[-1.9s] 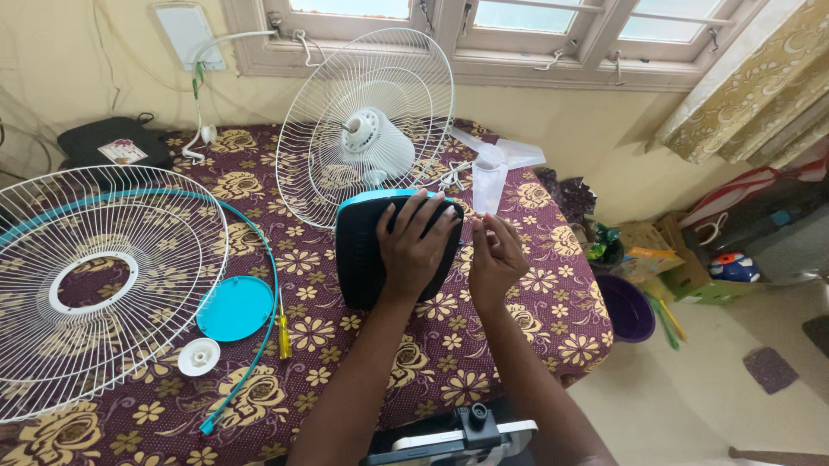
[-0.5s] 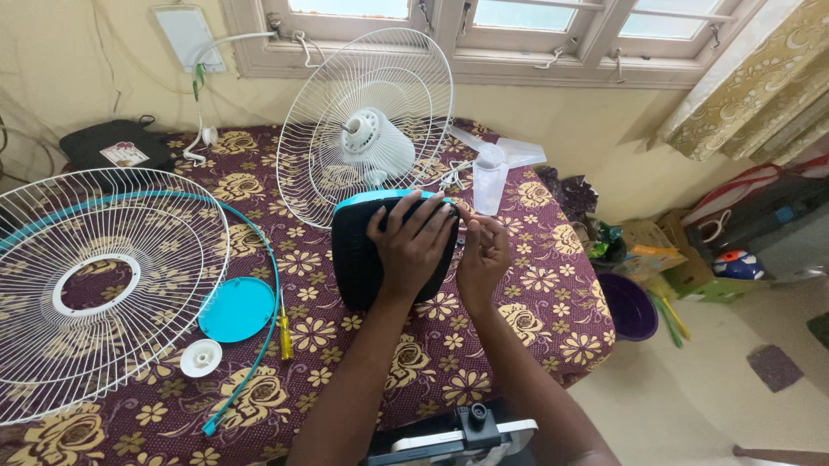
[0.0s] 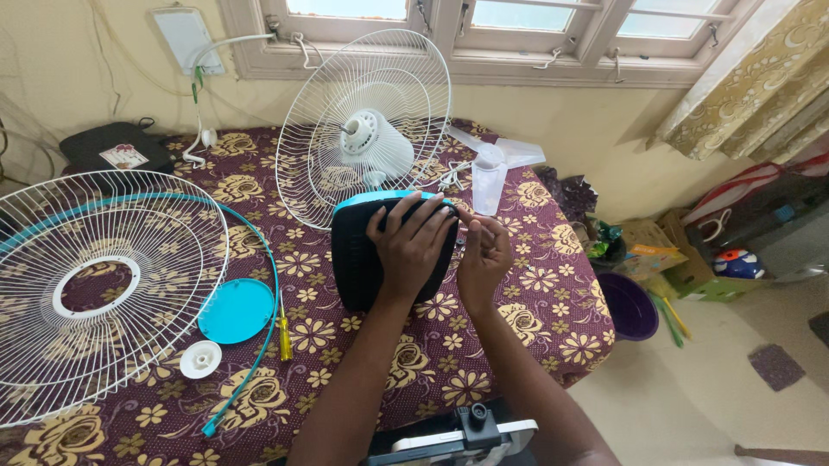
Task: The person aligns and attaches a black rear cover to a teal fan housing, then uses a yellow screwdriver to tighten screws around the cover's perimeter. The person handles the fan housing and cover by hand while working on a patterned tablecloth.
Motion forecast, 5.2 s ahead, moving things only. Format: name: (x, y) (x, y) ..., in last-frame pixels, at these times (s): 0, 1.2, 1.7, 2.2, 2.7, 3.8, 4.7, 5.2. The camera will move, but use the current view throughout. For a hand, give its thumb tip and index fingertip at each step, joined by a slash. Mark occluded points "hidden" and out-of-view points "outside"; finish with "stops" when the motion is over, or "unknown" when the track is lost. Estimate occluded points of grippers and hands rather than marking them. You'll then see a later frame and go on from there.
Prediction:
left hand: (449, 219)/(443, 211) (437, 238)/(429, 233) (383, 268)/(370, 266) (391, 268)/(378, 263) stops
right hand: (475, 223)/(473, 220) (488, 240)/(471, 243) (479, 252)/(459, 264) (474, 258)/(457, 263) (472, 259)/(456, 265) (476, 259)/(459, 260) (457, 264)/(444, 269) (455, 263)/(442, 269)

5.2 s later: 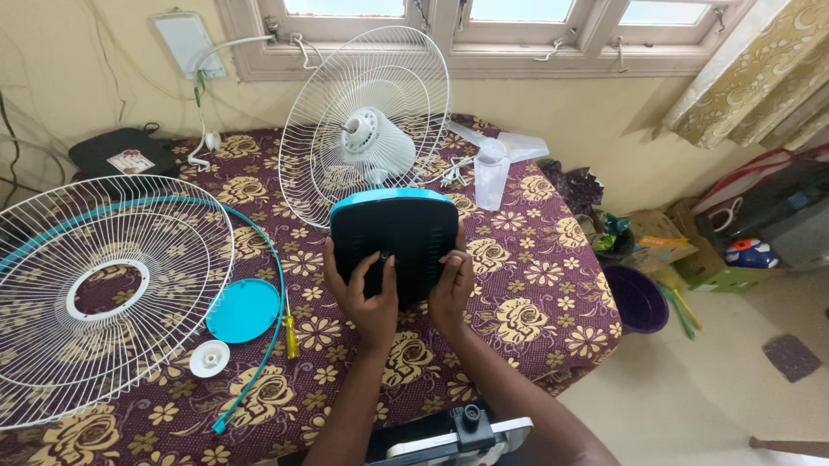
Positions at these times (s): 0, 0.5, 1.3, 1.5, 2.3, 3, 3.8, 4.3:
left hand: (393, 262)/(381, 256) (393, 262)/(381, 257) (403, 245)/(390, 239) (428, 234)/(419, 226) (450, 220)/(448, 212) stops

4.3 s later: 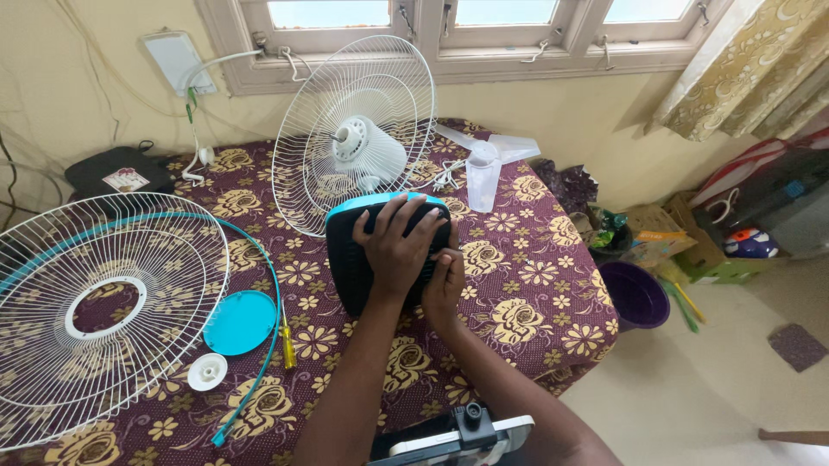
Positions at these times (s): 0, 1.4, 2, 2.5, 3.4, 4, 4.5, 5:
right hand: (446, 256)/(435, 256) (443, 219)/(447, 211) stops

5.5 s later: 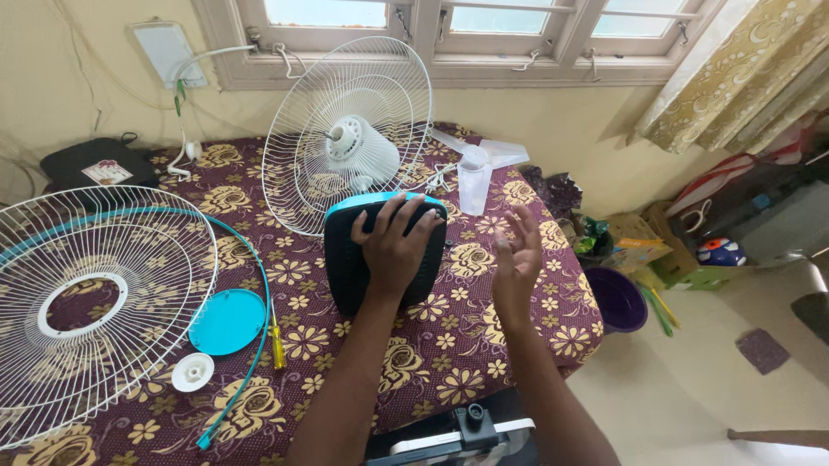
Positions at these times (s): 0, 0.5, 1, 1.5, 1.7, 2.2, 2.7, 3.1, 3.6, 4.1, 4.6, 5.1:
yellow screwdriver: (276, 340) (276, 340) (276, 340) (276, 340) (276, 340) (283, 333) (328, 336) (428, 324) (464, 308) (481, 305) (487, 289) (475, 257)
right hand: (496, 236)/(516, 207) (478, 300)/(474, 295) (380, 381)/(366, 362) (307, 390)/(275, 349) (293, 387)/(262, 354) (303, 381)/(285, 355) (373, 369)/(361, 357) (448, 345)/(433, 334) (471, 320)/(475, 310) (486, 317)/(491, 307) (496, 301)/(503, 288) (480, 273)/(494, 260)

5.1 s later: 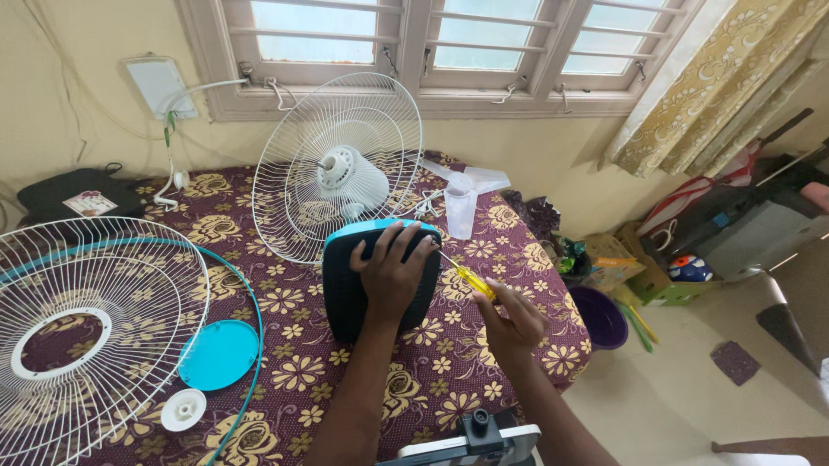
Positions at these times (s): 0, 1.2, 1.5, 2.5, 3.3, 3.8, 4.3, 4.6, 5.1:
yellow screwdriver: (470, 278) (460, 272) (459, 272) stops
right hand: (476, 293)/(489, 280) (461, 291)/(478, 280) (460, 290)/(473, 279) (448, 300)/(466, 295) (467, 290)/(471, 273) (460, 290)/(468, 280) (460, 293)/(463, 272) (464, 292)/(469, 268) (455, 294)/(466, 278)

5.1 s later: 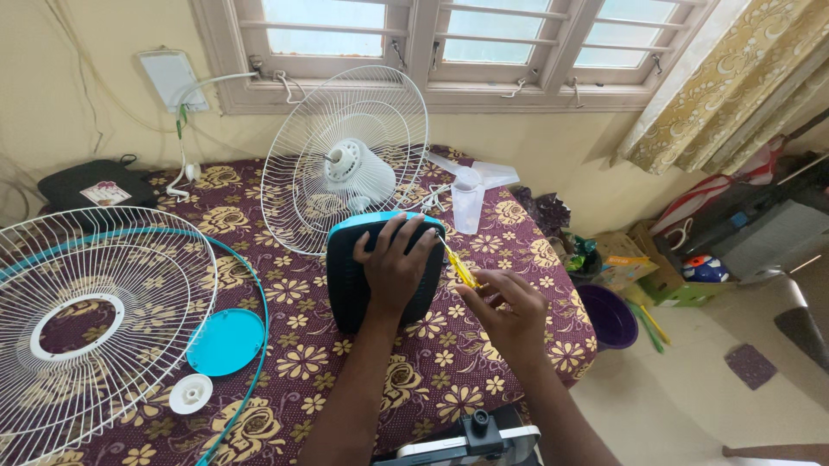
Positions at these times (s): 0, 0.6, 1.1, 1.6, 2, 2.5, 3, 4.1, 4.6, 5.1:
right hand: (461, 290)/(472, 275) (473, 280)/(478, 257) (467, 278)/(477, 261) (471, 271)/(482, 282) (474, 270)/(478, 259) (475, 277)/(477, 257) (471, 272)/(478, 288) (475, 273)/(482, 257) (471, 274)/(476, 263) (466, 279)/(488, 299)

